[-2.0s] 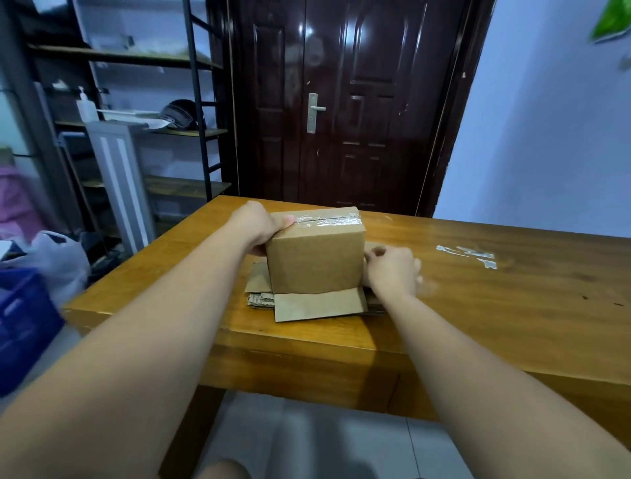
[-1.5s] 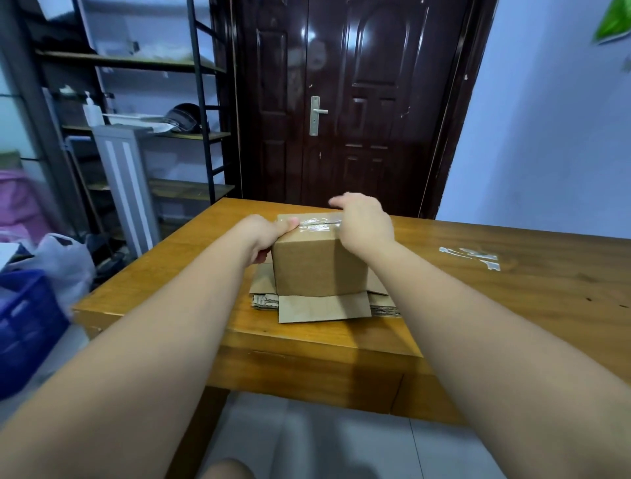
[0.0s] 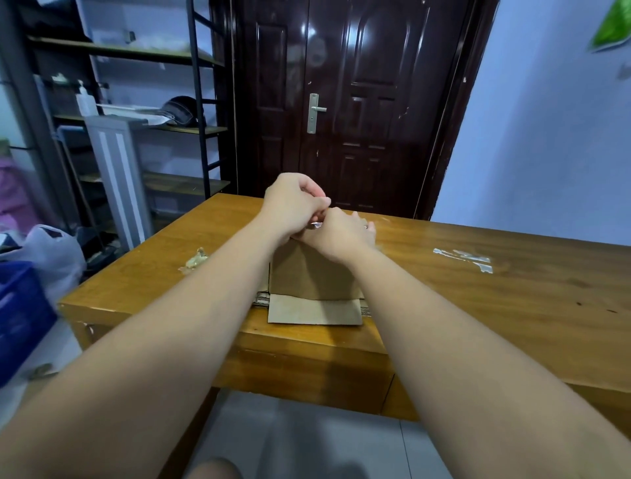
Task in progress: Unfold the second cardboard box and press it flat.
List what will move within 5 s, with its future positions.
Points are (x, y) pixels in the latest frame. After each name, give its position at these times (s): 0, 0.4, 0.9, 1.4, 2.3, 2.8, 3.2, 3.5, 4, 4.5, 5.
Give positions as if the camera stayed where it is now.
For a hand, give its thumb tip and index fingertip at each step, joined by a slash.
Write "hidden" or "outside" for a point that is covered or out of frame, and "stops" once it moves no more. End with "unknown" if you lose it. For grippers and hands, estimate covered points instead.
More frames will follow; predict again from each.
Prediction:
small brown cardboard box: (315, 271) (316, 271) (320, 268) (327, 267) (330, 267) (333, 268) (334, 269) (323, 272) stops
strip of clear packing tape: (317, 221) (314, 209) (335, 209) (370, 230) (380, 230) (405, 265) (382, 181) (313, 180) (319, 175) (272, 177) (296, 186)
left hand: (323, 198)/(324, 197) (286, 204)/(291, 183) (289, 217)/(305, 204) (296, 214)/(305, 214) (302, 211)/(309, 213) (307, 211)/(310, 208) (307, 212)/(312, 211) (307, 212)/(309, 203) (319, 198)/(329, 199) (272, 192)/(287, 191) (299, 190)/(308, 203)
right hand: (292, 224)/(308, 224) (308, 210)/(310, 224) (352, 199)/(335, 215) (392, 237)/(380, 223) (373, 221)/(374, 225) (398, 259)/(406, 265) (379, 181)/(382, 183) (320, 188)/(329, 184) (325, 191)/(331, 178) (336, 196)/(332, 194) (318, 209)/(312, 202)

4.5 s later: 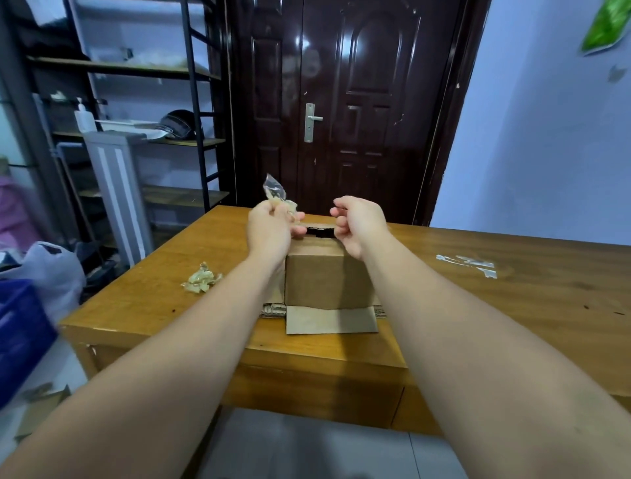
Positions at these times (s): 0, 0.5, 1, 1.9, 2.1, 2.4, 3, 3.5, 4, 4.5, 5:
small brown cardboard box: (327, 279) (327, 279) (327, 279) (326, 279) (323, 280) (322, 279) (330, 278) (332, 279) (331, 279) (334, 274) (339, 273)
strip of clear packing tape: (278, 196) (305, 203) hidden hidden hidden hidden hidden hidden hidden hidden hidden
crumpled wad of yellowish tape: (201, 279) (201, 279) (201, 279) (201, 279) (201, 279) (201, 279) (210, 267) (218, 285) (216, 287) stops
left hand: (274, 205)/(290, 204) (301, 203)/(310, 216) (288, 194)/(295, 216) (253, 243)/(258, 215) (223, 225)/(216, 213) (238, 230)/(240, 229) (198, 243)/(201, 234) (206, 270)/(207, 272) (251, 219)/(257, 213) (310, 228)/(295, 207) (342, 246)/(333, 235)
right hand: (339, 207)/(334, 205) (321, 221)/(314, 214) (318, 221)/(305, 222) (319, 222)/(306, 223) (321, 222)/(308, 221) (312, 219)/(307, 221) (297, 217)/(299, 219) (296, 217)/(300, 218) (299, 218)/(300, 220) (364, 219)/(364, 227) (380, 219)/(374, 229)

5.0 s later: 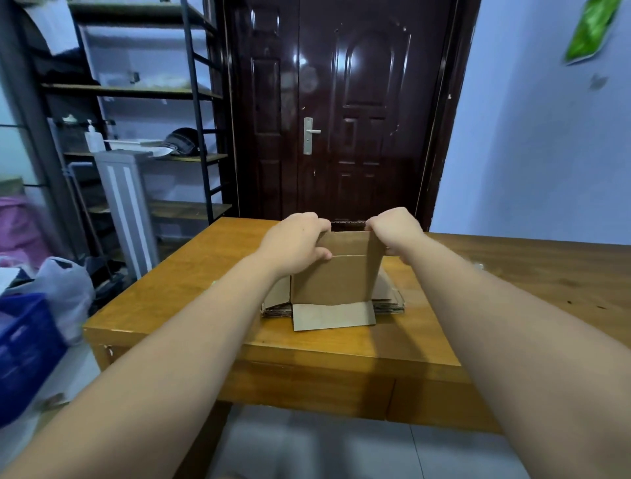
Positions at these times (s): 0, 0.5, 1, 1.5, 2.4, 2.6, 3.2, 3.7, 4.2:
small brown cardboard box: (333, 275) (337, 275) (337, 265) (331, 239) (329, 240) (326, 255) (324, 273) (323, 269) (323, 257)
left hand: (334, 249)/(326, 239) (342, 270)/(321, 246) (321, 243)/(309, 202) (321, 238)/(294, 208) (280, 245)/(281, 233) (277, 259)/(285, 252) (307, 282)/(292, 276) (319, 290)/(311, 277) (330, 291)/(315, 263)
right hand: (368, 224)/(364, 234) (337, 252)/(362, 246) (386, 222)/(384, 227) (400, 201)/(392, 209) (385, 250)/(386, 233) (379, 261)/(372, 254) (363, 280)/(375, 270) (348, 278)/(349, 281) (352, 273)/(357, 262)

